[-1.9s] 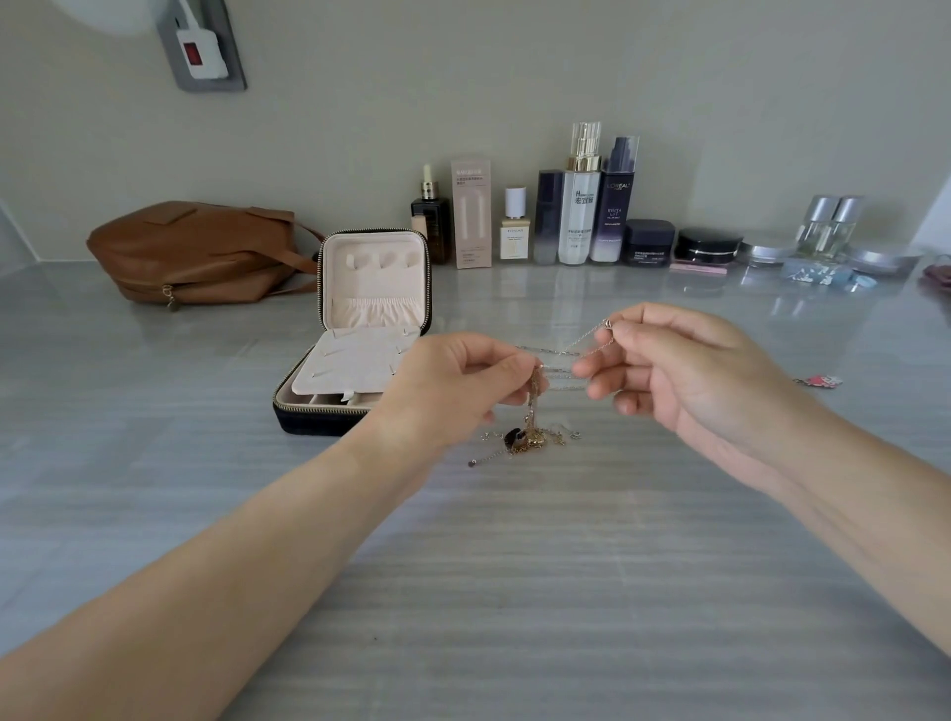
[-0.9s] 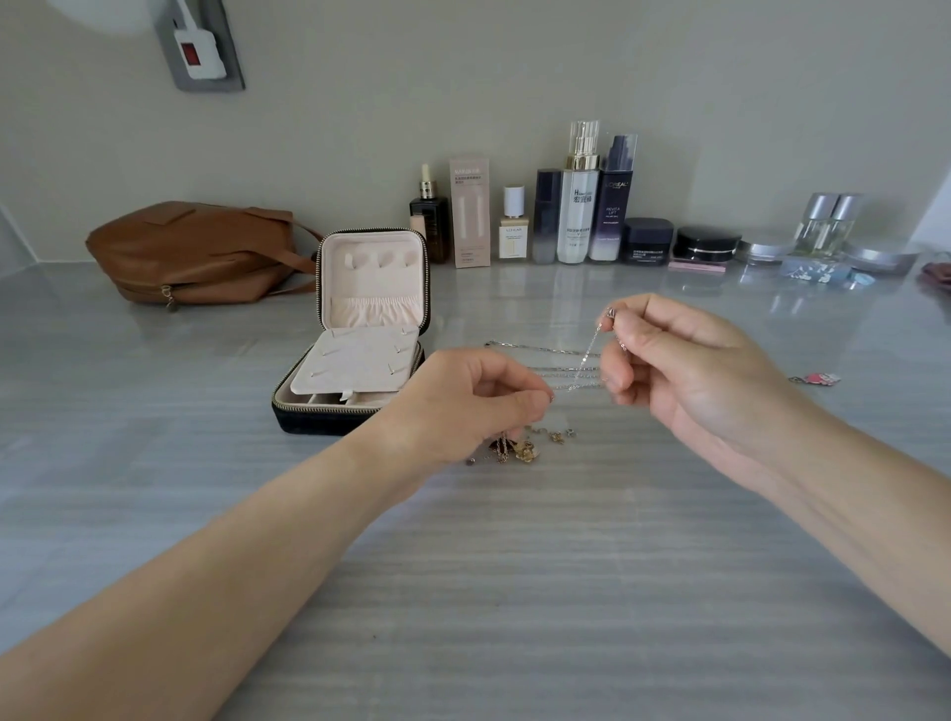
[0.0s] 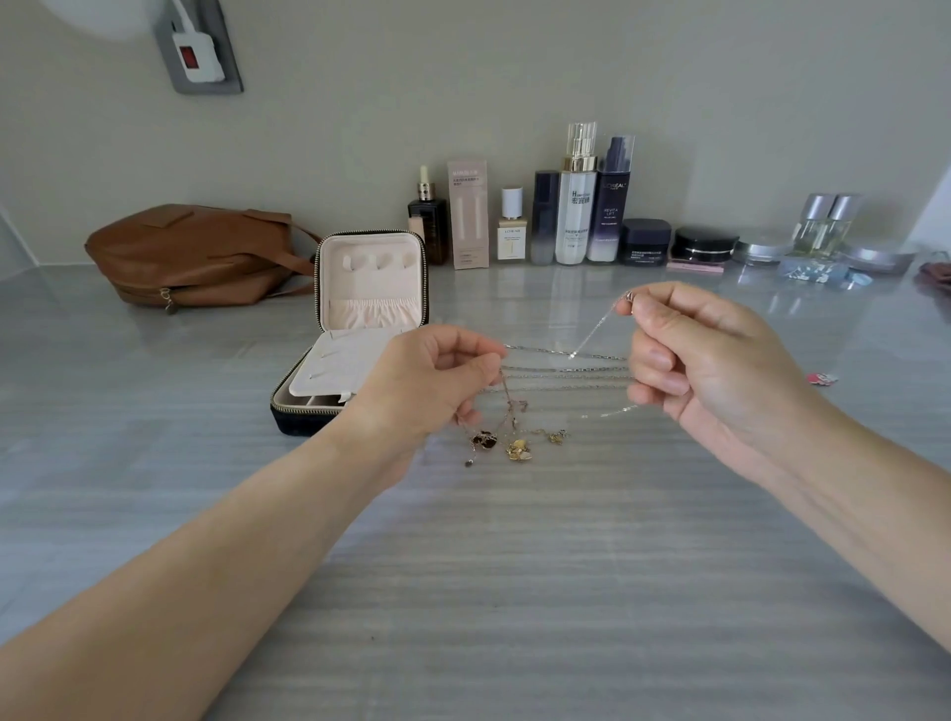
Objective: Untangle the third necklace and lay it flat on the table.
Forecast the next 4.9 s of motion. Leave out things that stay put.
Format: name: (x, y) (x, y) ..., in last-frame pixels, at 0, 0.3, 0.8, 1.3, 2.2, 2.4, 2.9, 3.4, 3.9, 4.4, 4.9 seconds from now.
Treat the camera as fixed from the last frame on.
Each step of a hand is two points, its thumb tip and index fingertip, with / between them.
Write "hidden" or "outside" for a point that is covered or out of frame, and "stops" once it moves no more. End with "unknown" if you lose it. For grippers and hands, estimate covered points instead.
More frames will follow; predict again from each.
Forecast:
thin silver necklace with small pendant: (591, 334) (601, 323) (616, 321) (608, 292) (673, 309) (666, 313) (689, 338) (659, 373) (687, 432) (732, 440) (715, 400)
rose-gold necklace with black pendant: (493, 419) (476, 424) (468, 438) (461, 451) stops
left hand: (497, 362)/(506, 355) (468, 353)/(494, 350) (511, 387)/(523, 382) (509, 327)/(486, 366) (523, 367)/(542, 394) (549, 371)/(564, 402) (600, 400)/(597, 432) (526, 363)/(533, 396) (536, 395)/(542, 423) (591, 411)/(583, 429) (579, 400)/(564, 417)
right hand: (626, 302)/(614, 313) (649, 290)/(636, 299) (638, 291)/(624, 300) (642, 288)/(627, 299) (689, 277)/(685, 278) (685, 273)/(680, 274) (683, 250)/(682, 246) (682, 356)/(692, 338) (753, 400)/(748, 388) (797, 407)/(797, 401) (811, 404)/(810, 401)

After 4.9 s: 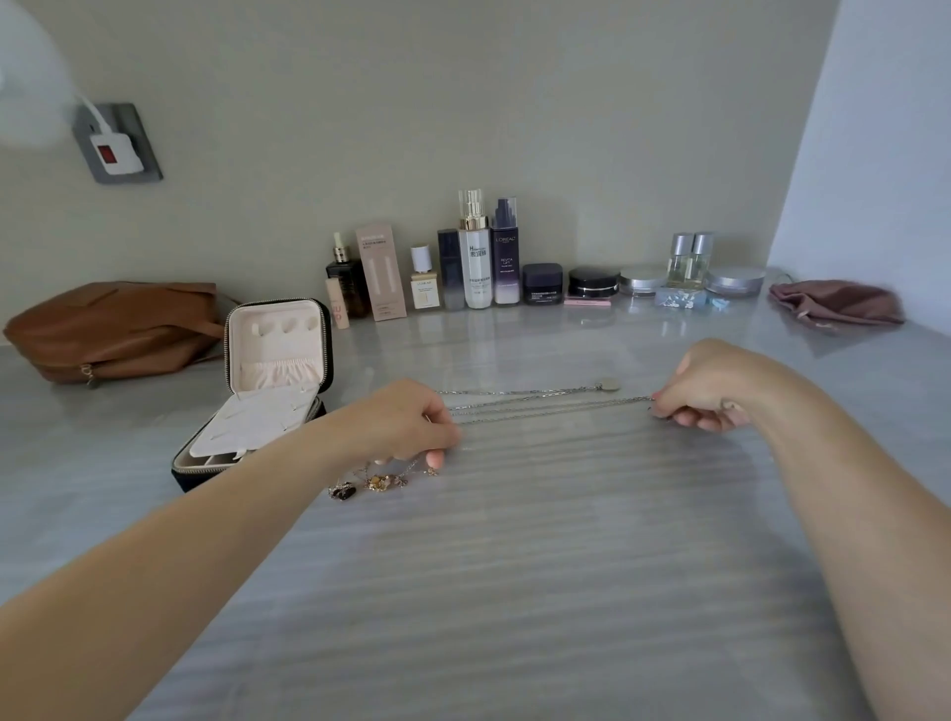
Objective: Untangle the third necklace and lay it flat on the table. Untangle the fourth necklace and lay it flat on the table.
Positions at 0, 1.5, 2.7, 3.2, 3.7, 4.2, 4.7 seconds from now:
thin silver necklace with small pendant: (550, 425) (378, 462) stops
gold necklace with yellow and white pendant: (380, 483) (380, 483) hidden (364, 497) (387, 483) (400, 419) (403, 414)
rose-gold necklace with black pendant: (346, 491) hidden (341, 469) (334, 469) (311, 486) (339, 503) (339, 503)
left hand: (458, 435)/(446, 452) (392, 484)/(384, 474) (390, 427)/(395, 453) (370, 419)/(390, 427) (378, 409)/(395, 409) (371, 424)/(376, 453) (411, 438)/(417, 445)
right hand: (656, 418)/(661, 414) (440, 457)/(459, 458) (418, 413)/(411, 412) (420, 414)/(406, 425) (375, 499)/(396, 468) (422, 420)/(401, 412) (409, 406)/(386, 401)

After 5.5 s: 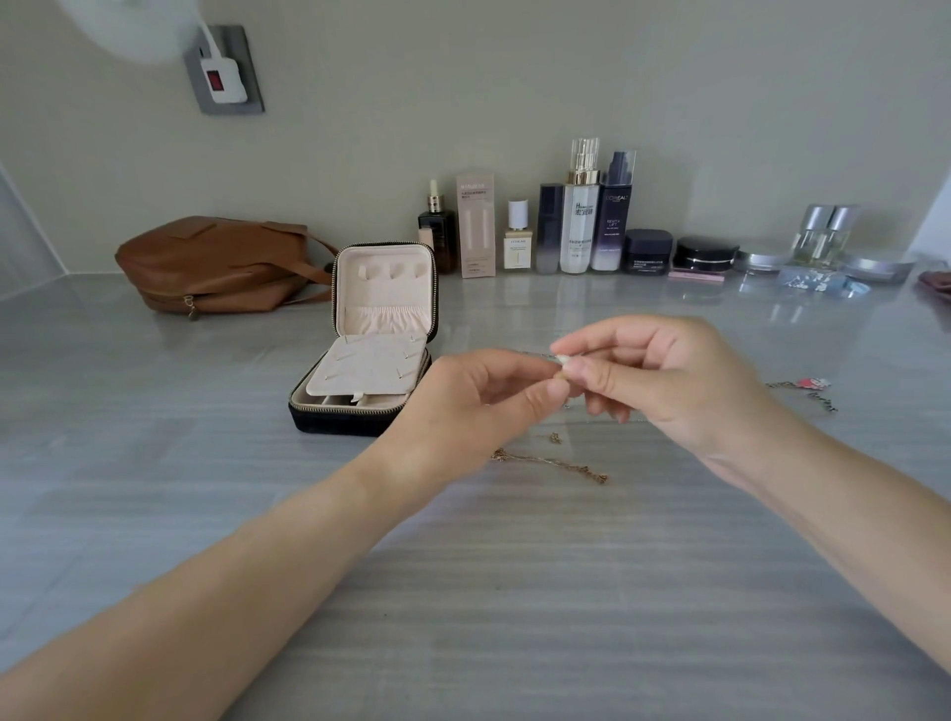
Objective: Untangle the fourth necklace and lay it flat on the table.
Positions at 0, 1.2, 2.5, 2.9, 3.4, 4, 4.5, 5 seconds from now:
gold necklace with yellow and white pendant: (563, 369) (564, 379) (603, 305) (609, 297) (608, 295) (634, 316) (539, 292) (580, 278)
rose-gold necklace with black pendant: (538, 461) (538, 461) (486, 445) (484, 450) (478, 450) (530, 464) stops
left hand: (569, 392)/(583, 381) (544, 379)/(563, 398) (497, 328)/(465, 375) (496, 335)/(477, 370) (475, 310)/(467, 355) (494, 340)/(495, 372) (530, 359)/(534, 382) (534, 341)/(532, 367)
right hand: (557, 365)/(546, 349) (563, 357)/(560, 361) (708, 256)/(707, 256) (714, 250)/(720, 249) (719, 246)/(718, 248) (682, 253)/(679, 255) (541, 213)/(534, 228) (605, 112)/(601, 124)

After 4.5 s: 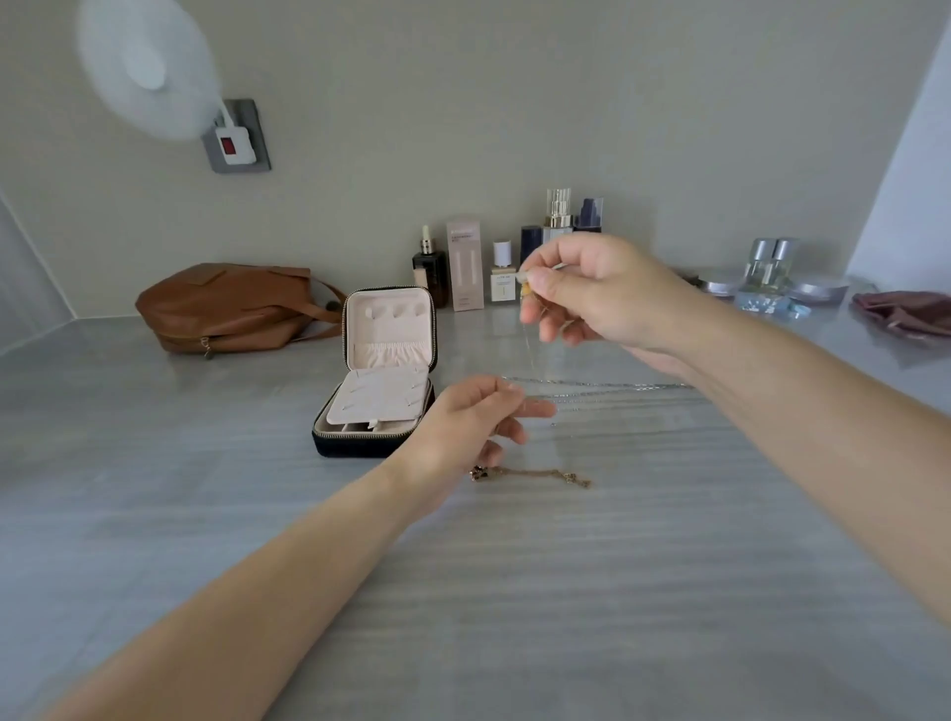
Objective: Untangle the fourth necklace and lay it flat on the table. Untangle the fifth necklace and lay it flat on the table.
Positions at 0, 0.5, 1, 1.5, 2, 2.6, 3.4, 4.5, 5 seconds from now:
gold necklace with yellow and white pendant: (526, 334) (565, 327) (691, 337) (689, 430) (682, 448) (663, 451) (608, 461) stops
rose-gold necklace with black pendant: (526, 473) (526, 473) (526, 473) (526, 473) (526, 473) (526, 473) (512, 472) (512, 437) (520, 433)
left hand: (521, 388)/(525, 407) (523, 372)/(523, 395) (547, 360)/(541, 391) (551, 423)/(539, 440) (528, 427)/(505, 445) (517, 437)/(494, 439) (495, 467)/(489, 455) (519, 424)/(511, 441) (514, 427)/(515, 434)
right hand: (525, 272)/(519, 286) (569, 201)/(566, 212) (770, 284)/(769, 289) (771, 388)/(758, 390) (761, 428)/(749, 431) (758, 429)/(749, 434) (532, 399)/(538, 411) (514, 407)/(511, 417) (527, 387)/(524, 393)

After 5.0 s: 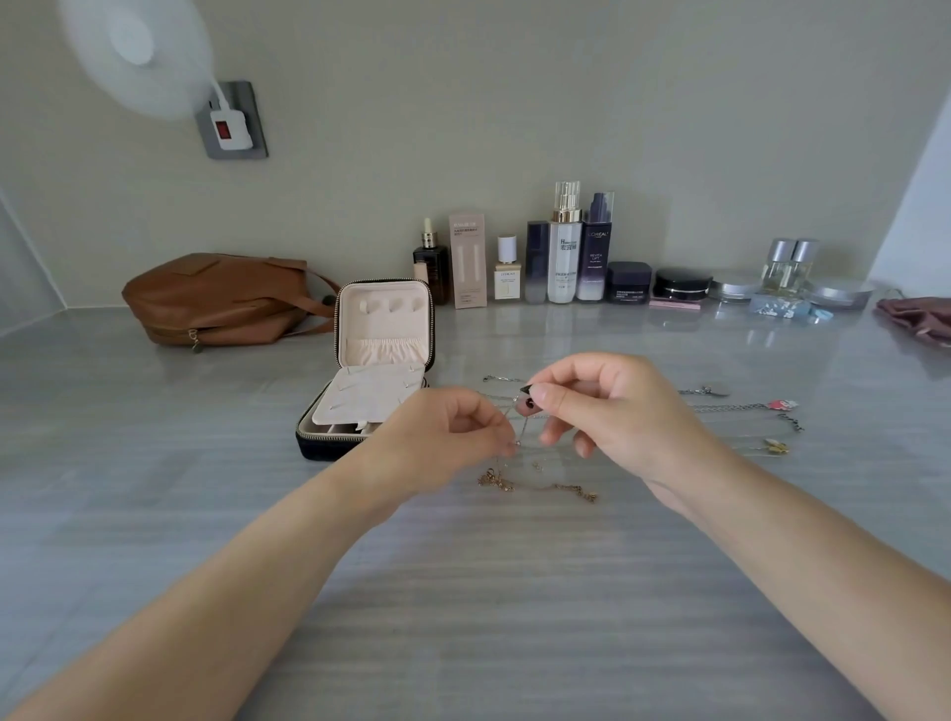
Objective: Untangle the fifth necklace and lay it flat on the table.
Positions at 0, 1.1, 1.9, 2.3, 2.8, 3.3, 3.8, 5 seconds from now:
rose-gold necklace with black pendant: (520, 439) (502, 403) (514, 324) (525, 311) (539, 300) (518, 317) (493, 318) (595, 355)
left hand: (514, 432)/(516, 439) (500, 387)/(502, 433) (455, 333)/(467, 369) (448, 329)/(459, 360) (470, 365)/(468, 379) (476, 373)/(477, 383) (534, 425)/(550, 400) (530, 448)/(530, 467)
right hand: (530, 388)/(526, 394) (585, 327)/(576, 333) (600, 254)/(582, 255) (596, 277)/(578, 282) (622, 235)/(602, 238) (591, 165)/(570, 167) (519, 123)/(496, 128) (713, 198)/(707, 202)

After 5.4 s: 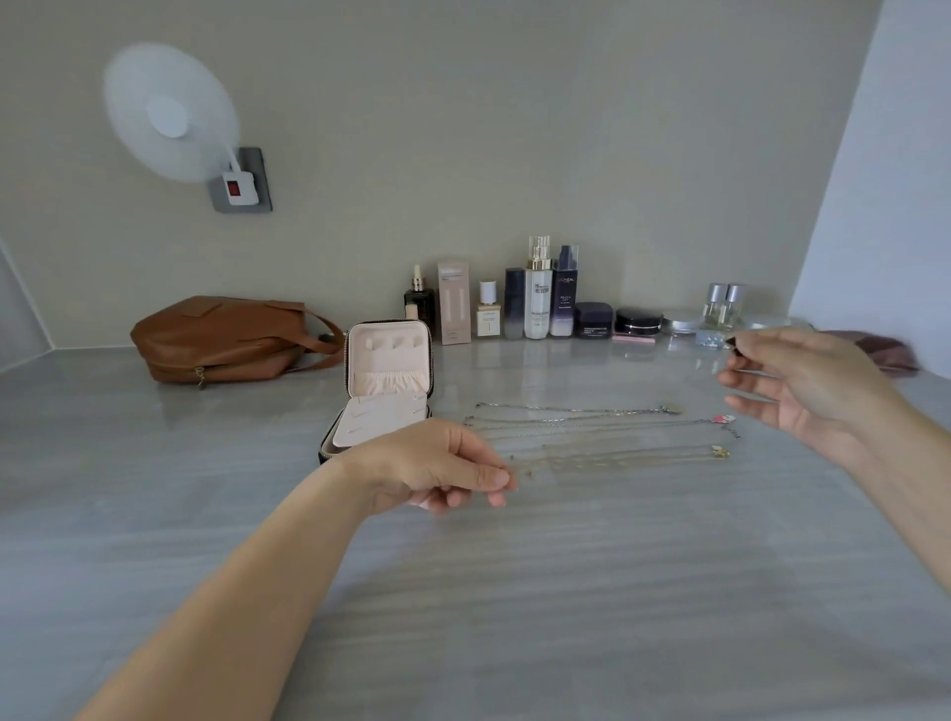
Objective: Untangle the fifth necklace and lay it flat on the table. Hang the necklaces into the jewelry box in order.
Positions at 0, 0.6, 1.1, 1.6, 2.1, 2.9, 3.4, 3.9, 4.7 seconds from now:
rose-gold necklace with black pendant: (617, 421) (607, 501) (618, 499) (611, 501) (619, 500) (601, 503) (561, 442) (492, 395) (344, 389)
left hand: (510, 486)/(514, 490) (490, 527)/(484, 522) (494, 498)/(494, 497) (478, 490)/(472, 496) (523, 523)/(516, 512) (497, 429)/(490, 444) (525, 392)/(585, 432) (475, 389)/(485, 411) (360, 358)/(378, 368)
right hand: (730, 336)/(732, 340) (717, 465)/(715, 471) (736, 465)/(733, 468) (735, 472)/(732, 473) (707, 456)/(712, 462) (602, 502)/(620, 504) (534, 416)/(545, 427) (520, 350)/(521, 350) (366, 497)/(384, 486)

